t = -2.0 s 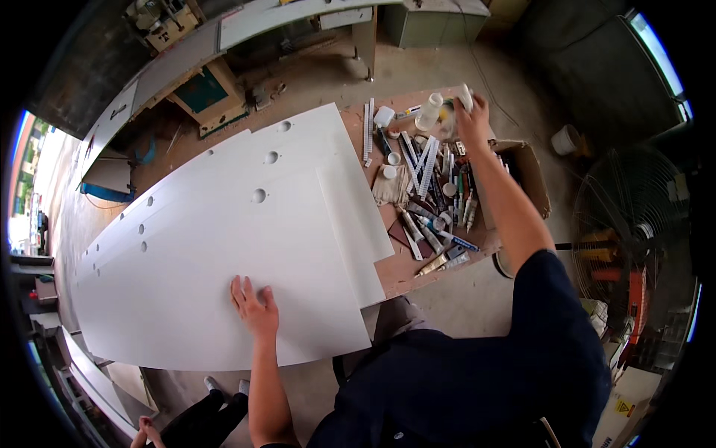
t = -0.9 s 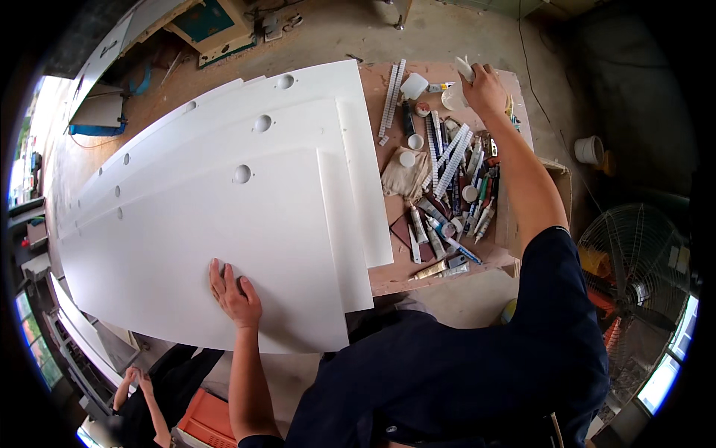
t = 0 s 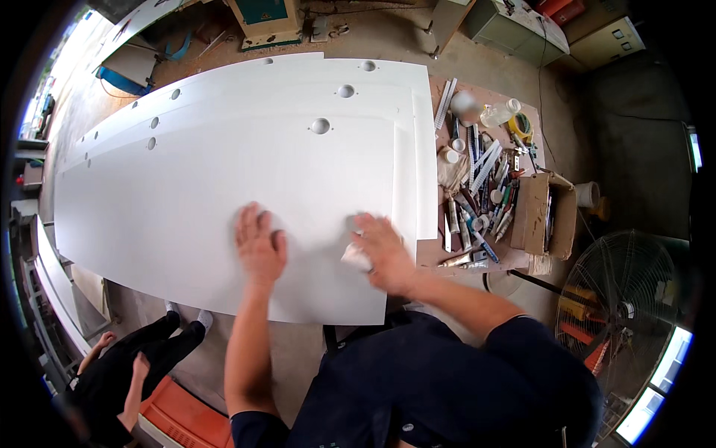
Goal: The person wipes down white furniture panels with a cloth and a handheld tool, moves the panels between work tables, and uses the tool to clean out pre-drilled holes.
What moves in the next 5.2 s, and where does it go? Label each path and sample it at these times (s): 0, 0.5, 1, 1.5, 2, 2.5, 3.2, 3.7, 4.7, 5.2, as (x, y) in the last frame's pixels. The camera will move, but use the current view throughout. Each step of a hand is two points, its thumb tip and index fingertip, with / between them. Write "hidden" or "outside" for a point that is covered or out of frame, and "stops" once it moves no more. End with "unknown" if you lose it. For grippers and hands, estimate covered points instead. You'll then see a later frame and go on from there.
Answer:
crumpled white wiping cloth: (358, 253) (362, 256) (358, 219) (328, 130) (161, 137) (158, 141) (126, 150) (78, 170) (67, 176) (69, 228)
left hand: (276, 233)/(265, 216) (207, 247)/(190, 238) (208, 250)/(191, 242) (237, 240)/(219, 223) (152, 250)/(140, 238) (115, 255)/(105, 252) (85, 247)/(80, 246) (71, 250)/(67, 256) (73, 253)/(68, 259) (83, 263)/(88, 261)
right hand: (369, 267)/(353, 234) (354, 272)/(366, 231) (347, 237)/(357, 189) (313, 137)/(339, 106) (151, 146)/(164, 114) (152, 148)/(155, 121) (120, 153)/(126, 131) (74, 176)/(76, 158) (64, 182)/(66, 169) (70, 234)/(65, 221)

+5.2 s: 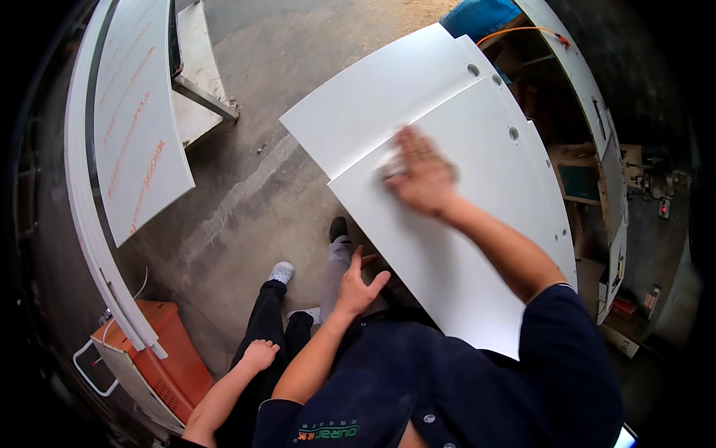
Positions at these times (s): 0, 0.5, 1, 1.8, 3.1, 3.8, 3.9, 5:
crumpled white wiping cloth: (409, 171) (403, 236) (479, 373) (481, 369) (504, 406) (540, 375) (552, 366) (519, 262)
left hand: (386, 274)/(361, 247) (351, 276)/(335, 261) (374, 303)/(361, 288) (462, 313)/(475, 297) (505, 338)/(518, 325) (525, 378)/(534, 369) (527, 377)/(534, 369) (373, 410)/(367, 406)
right hand: (391, 175)/(402, 133) (366, 254)/(359, 217) (468, 377)/(488, 364) (484, 364)/(494, 360) (506, 403)/(509, 406) (539, 374)/(547, 370) (554, 362)/(560, 359) (512, 262)/(527, 241)

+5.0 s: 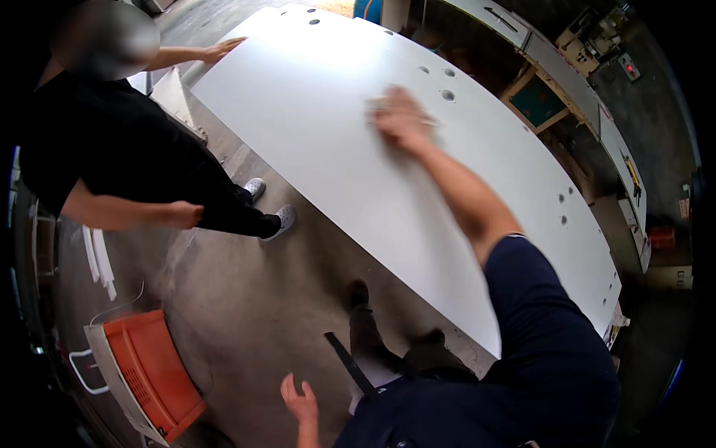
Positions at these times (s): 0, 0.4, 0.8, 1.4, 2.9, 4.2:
crumpled white wiping cloth: (397, 115) (417, 172) (534, 372) (525, 357) (604, 232) (559, 203)
long white door panel with hinge holes and printed film on one side: (425, 185) (425, 185) (425, 185) (470, 213) (451, 184) (473, 235)
left hand: (303, 385)/(292, 376) (298, 321)/(293, 307) (397, 262)/(417, 243) (390, 258)/(412, 237) (502, 81)/(473, 78) (547, 194)/(549, 173)
right hand: (376, 111)/(391, 91) (399, 165)/(416, 138) (542, 369)/(545, 367) (515, 363)/(526, 340) (602, 219)/(600, 219) (559, 197)/(566, 188)

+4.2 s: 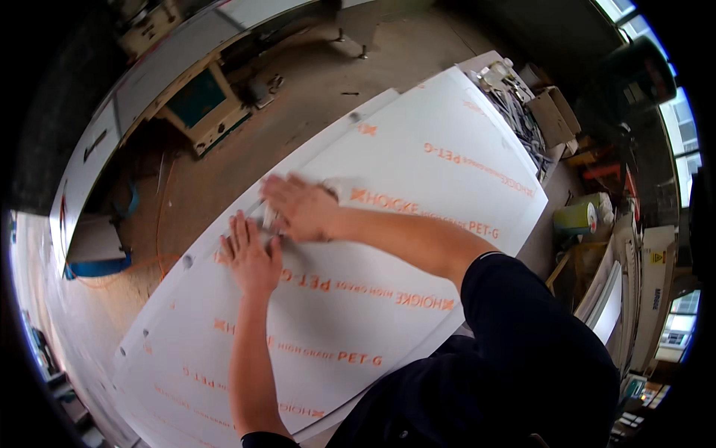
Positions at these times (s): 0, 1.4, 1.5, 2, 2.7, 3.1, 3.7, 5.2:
crumpled white wiping cloth: (291, 209) (489, 208) (488, 208) (500, 199) (520, 188) (521, 187) (505, 218) (193, 298)
left hand: (272, 239)/(247, 220) (432, 160)/(424, 152) (476, 154)/(464, 149) (483, 148)/(473, 150) (429, 178)/(430, 177) (412, 215)/(407, 198) (431, 361)/(421, 350) outside
right hand: (280, 214)/(274, 182) (477, 220)/(470, 188) (475, 218)/(469, 186) (488, 202)/(484, 173) (508, 192)/(513, 169) (503, 195)/(510, 171) (487, 214)/(495, 189) (176, 309)/(169, 279)

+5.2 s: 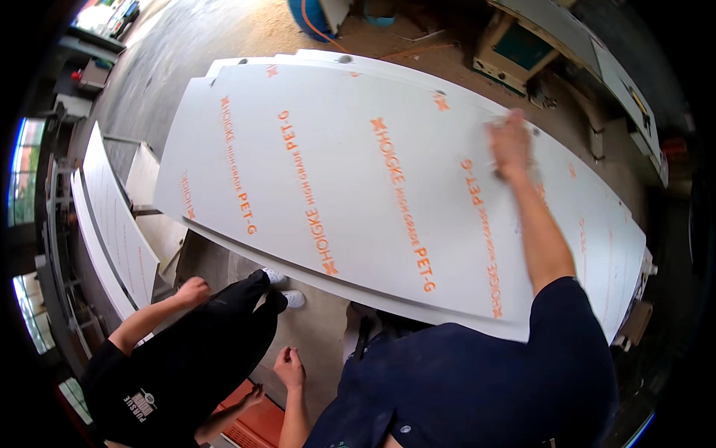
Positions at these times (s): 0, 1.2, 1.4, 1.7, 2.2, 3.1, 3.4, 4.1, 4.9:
crumpled white wiping cloth: (509, 146) (213, 171) (207, 212) (255, 139) (423, 259) (434, 334) (438, 321) (547, 330) (364, 182)
long white door panel with hinge holes and printed film on one side: (420, 202) (420, 202) (420, 202) (420, 202) (420, 202) (427, 197) (431, 196) (371, 202) (335, 269)
left hand: (290, 345)/(288, 343) (241, 307)/(242, 307) (232, 287)/(235, 288) (231, 296)/(234, 296) (184, 209)/(177, 200) (196, 242)/(192, 234) (199, 250)/(197, 241) (115, 305)/(123, 297) (122, 349)/(128, 339)
right hand: (482, 127)/(502, 113) (202, 183)/(200, 159) (208, 221)/(193, 199) (243, 152)/(243, 123) (404, 242)/(429, 224) (467, 315)/(456, 310) (467, 303)/(461, 299) (536, 296)/(520, 275) (397, 190)/(388, 194)

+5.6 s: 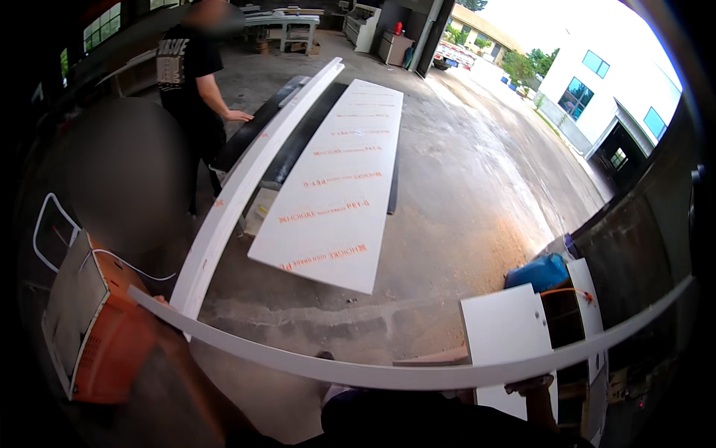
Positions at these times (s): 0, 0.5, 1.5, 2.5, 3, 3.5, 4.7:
crumpled white wiping cloth: (526, 385) (475, 246) (401, 162) (297, 225) (348, 191) (374, 302) (360, 334)
long white door panel with hinge holes and printed film on one side: (414, 376) (364, 253) (320, 199) (236, 142) (235, 190) (272, 242) (333, 193)
right hand: (529, 334)/(516, 333) (477, 219)/(465, 222) (395, 149)/(395, 153) (295, 226)/(290, 220) (336, 204)/(334, 190) (383, 301)/(374, 302) (355, 335)/(359, 331)

